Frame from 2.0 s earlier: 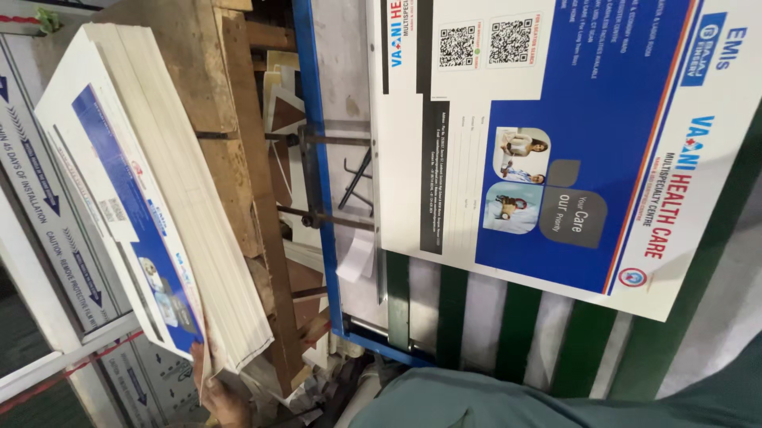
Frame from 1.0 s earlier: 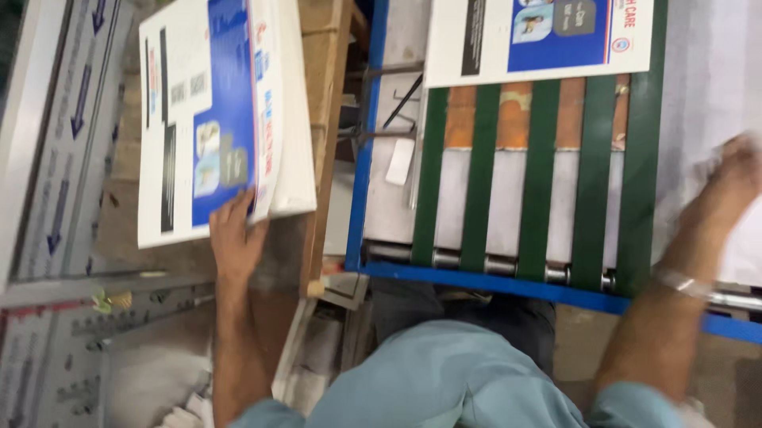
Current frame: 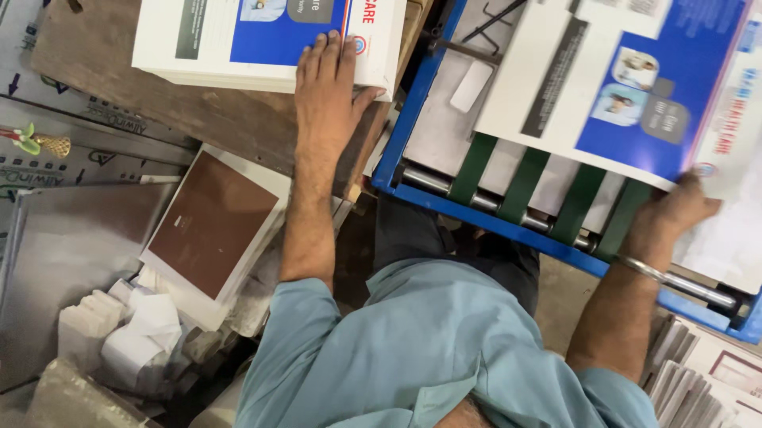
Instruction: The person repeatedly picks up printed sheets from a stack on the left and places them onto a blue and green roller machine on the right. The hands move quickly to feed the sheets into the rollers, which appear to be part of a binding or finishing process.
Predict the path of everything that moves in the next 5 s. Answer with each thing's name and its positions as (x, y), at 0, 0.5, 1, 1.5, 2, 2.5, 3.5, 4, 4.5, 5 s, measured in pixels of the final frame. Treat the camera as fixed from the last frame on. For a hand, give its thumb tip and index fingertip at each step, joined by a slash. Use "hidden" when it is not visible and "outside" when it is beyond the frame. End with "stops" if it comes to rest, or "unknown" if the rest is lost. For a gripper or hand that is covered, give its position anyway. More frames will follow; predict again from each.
blue and white printed sheet: (631, 74) (633, 77) (649, 48) (653, 26) (653, 26) (653, 26) hidden hidden hidden hidden
blue and white printed sheet: (264, 36) (282, 25) (283, 24) (267, 42) (349, 73) (557, 77) (635, 103) (637, 79) stops
blue and white printed sheet: hidden hidden hidden hidden (188, 42) (188, 42) (278, 29) (276, 35) (272, 40) (358, 65)
left hand: (379, 91)/(351, 40) (365, 95)/(357, 61) (367, 103)/(356, 62) (364, 103)/(355, 67) (451, 126)/(450, 84) (394, 93)/(366, 36) (381, 95)/(365, 54) (387, 93)/(359, 54) (372, 101)/(353, 54) (451, 121)/(451, 89)
right hand: (694, 166)/(711, 152) (678, 193)/(700, 192) (682, 136)/(676, 128) (640, 182)/(631, 178) (512, 148)/(497, 132) (664, 145)/(686, 120) (661, 215)/(684, 208) (685, 153)/(697, 135) (646, 173)/(637, 171) (520, 152)/(504, 131)

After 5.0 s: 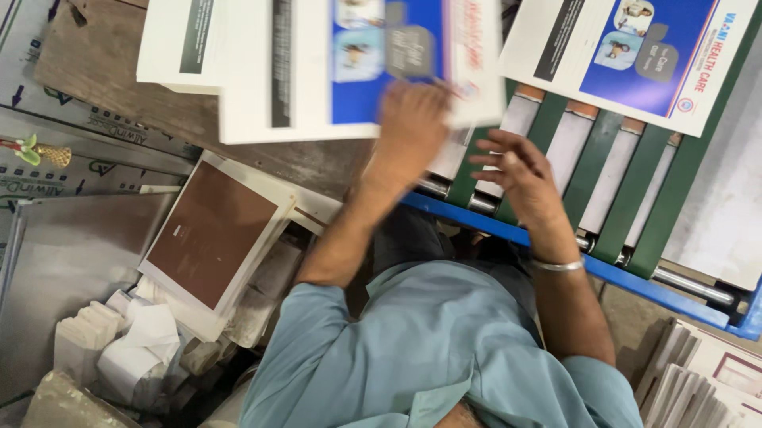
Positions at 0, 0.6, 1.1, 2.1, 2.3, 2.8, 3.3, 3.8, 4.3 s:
blue and white printed sheet: (363, 59) (566, 80) (618, 93) (643, 96) (681, 80) (747, 52) (747, 52) (747, 52) hidden
blue and white printed sheet: (185, 38) (185, 38) (272, 48) (292, 7) outside outside outside (490, 21) (736, 74)
blue and white printed sheet: hidden hidden hidden hidden hidden hidden (370, 5) (370, 5) outside
left hand: (444, 126)/(444, 94) (376, 91)/(355, 47) (371, 98)/(355, 62) (376, 96)/(354, 60) (365, 93)/(344, 62) (357, 91)/(336, 70) (291, 48)/(289, 42) (456, 168)/(453, 121) (347, 88)/(343, 61)
right hand: (509, 156)/(494, 137) (651, 167)/(671, 148) (678, 202)/(694, 191) (654, 192)/(672, 181) (636, 179)/(636, 175) (618, 187)/(613, 182) (563, 159)/(556, 148) (539, 143)/(542, 128) (665, 169)/(684, 159)

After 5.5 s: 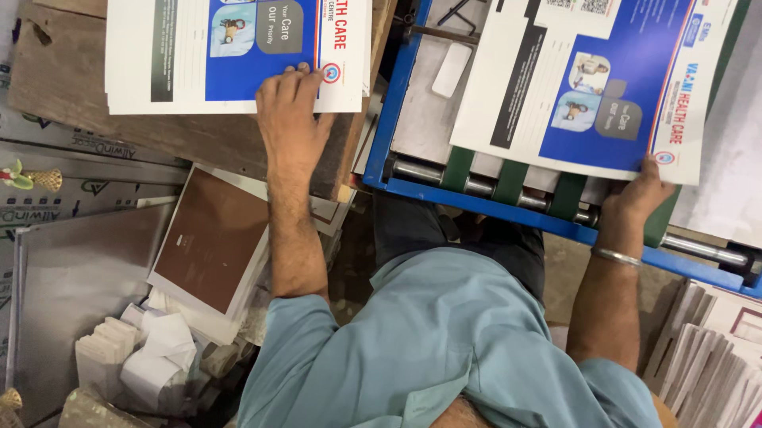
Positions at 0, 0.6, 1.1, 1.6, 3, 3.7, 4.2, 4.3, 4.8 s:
blue and white printed sheet: (593, 74) (508, 59) (508, 59) (508, 59) hidden hidden hidden hidden hidden
blue and white printed sheet: (236, 50) (227, 78) (300, 75) (477, 67) (577, 88) (600, 54) (610, 24) stops
blue and white printed sheet: hidden hidden (127, 99) (127, 99) (229, 55) (234, 6) (232, 21) (219, 46) (354, 86)
left hand: (335, 107)/(320, 72) (328, 104)/(313, 64) (386, 110)/(384, 82) (377, 113)/(353, 67) (315, 88)/(307, 62) (313, 86)/(306, 68) (314, 99)/(308, 66) (293, 69)/(290, 48) (475, 161)/(468, 100)
right hand: (649, 157)/(662, 145) (635, 163)/(618, 160) (512, 141)/(498, 127) (591, 125)/(603, 96) (637, 198)/(656, 188) (640, 144)/(635, 138) (616, 163)/(608, 158) (607, 153)/(598, 148) (510, 109)/(513, 76)

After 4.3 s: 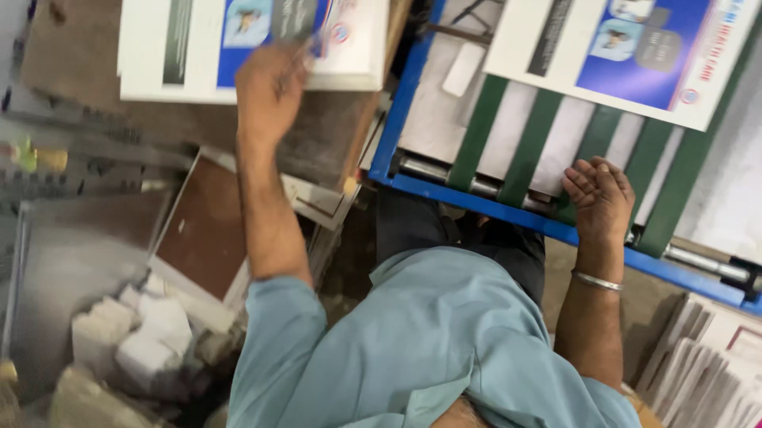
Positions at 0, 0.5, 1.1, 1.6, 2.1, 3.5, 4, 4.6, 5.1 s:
blue and white printed sheet: (232, 45) (366, 89) (576, 93) (587, 94) (594, 88) (650, 25) (650, 25) hidden hidden
blue and white printed sheet: hidden (186, 80) (186, 80) (238, 61) (250, 33) (208, 30) (431, 66) (609, 61) (585, 96)
blue and white printed sheet: hidden hidden hidden hidden hidden (331, 26) (331, 26) (236, 41) (244, 34)
left hand: (302, 70)/(300, 49) (476, 166)/(472, 107) (360, 65)/(347, 52) (343, 90)/(328, 53) (325, 79)/(325, 56) (297, 53)/(294, 35) (439, 150)/(426, 92) (336, 69)/(325, 44) (332, 83)/(327, 50)
right hand: (604, 164)/(594, 158) (511, 118)/(516, 86) (693, 173)/(704, 158) (652, 189)/(673, 181) (640, 200)/(659, 197) (565, 143)/(554, 134) (548, 119)/(558, 91) (684, 158)/(700, 143) (636, 218)/(654, 204)

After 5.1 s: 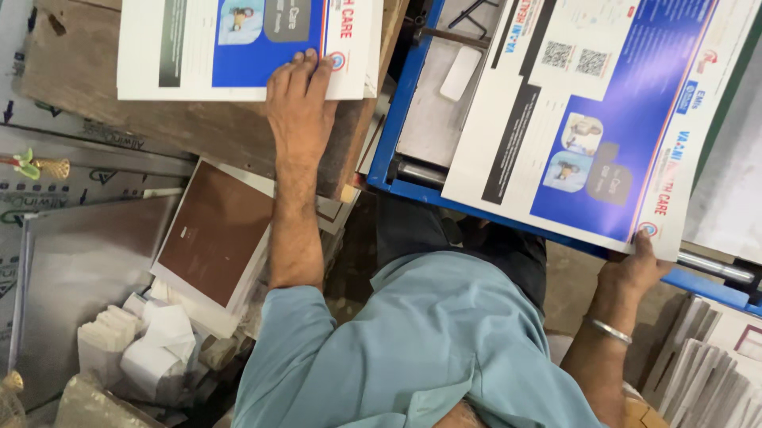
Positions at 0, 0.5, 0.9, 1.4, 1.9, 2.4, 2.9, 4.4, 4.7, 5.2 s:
blue and white printed sheet: (589, 109) (611, 88) (617, 66) (618, 48) (618, 48) hidden hidden hidden hidden hidden
blue and white printed sheet: (244, 45) (253, 30) (249, 36) (222, 54) (366, 86) (585, 64) (602, 81) (623, 64) stops
blue and white printed sheet: hidden hidden hidden hidden (169, 55) (169, 55) (231, 58) (242, 29) (213, 30) (376, 81)
left hand: (334, 91)/(327, 59) (330, 85)/(328, 65) (331, 90)/(327, 67) (310, 88)/(308, 58) (480, 176)/(478, 128) (358, 84)/(336, 37) (348, 93)/(332, 53) (341, 93)/(322, 50) (301, 56)/(292, 40) (473, 181)/(474, 129)
right hand: (644, 229)/(663, 216) (662, 184)/(678, 168) (664, 156)/(656, 149) (613, 166)/(606, 162) (504, 131)/(498, 111) (679, 148)/(700, 136) (682, 181)/(698, 171) (634, 181)/(625, 176) (605, 171)/(597, 164) (504, 130)/(505, 103)

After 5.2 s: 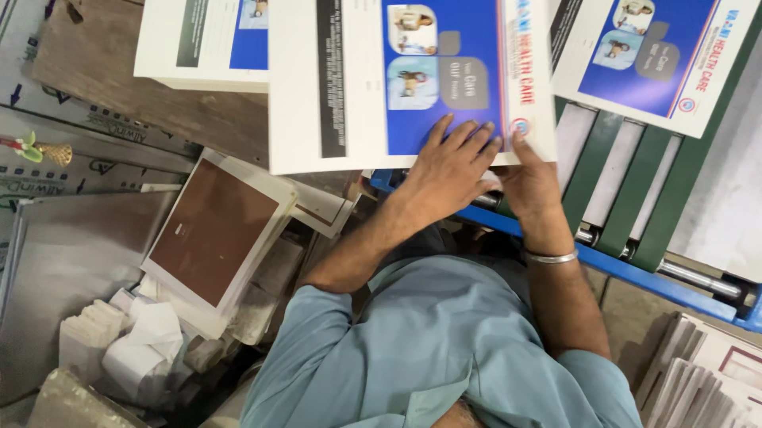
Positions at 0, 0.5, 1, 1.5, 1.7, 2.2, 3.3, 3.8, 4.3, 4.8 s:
blue and white printed sheet: (411, 77) (600, 84) (616, 95) (596, 118) (608, 114) (619, 98) (668, 55) (668, 55) hidden hidden
blue and white printed sheet: (205, 38) (205, 38) (264, 42) (268, 28) (277, 20) (279, 16) (257, 17) (446, 82) (630, 81) (596, 131)
blue and white printed sheet: hidden hidden hidden hidden hidden hidden (366, 28) (366, 28) (269, 27) (269, 27)
left hand: (488, 184)/(491, 134) (373, 84)/(355, 43) (368, 84)/(354, 50) (362, 79)/(351, 48) (368, 80)/(352, 47) (371, 78)/(347, 46) (339, 36)/(340, 9) (479, 167)/(479, 121) (363, 68)/(354, 33) (358, 64)/(351, 36)
right hand: (518, 137)/(519, 113) (675, 172)/(695, 159) (673, 195)/(693, 189) (631, 244)/(646, 234) (643, 233)/(660, 222) (647, 196)/(648, 186) (587, 173)/(579, 163) (560, 127)/(567, 99) (696, 175)/(720, 162) (643, 245)/(659, 231)

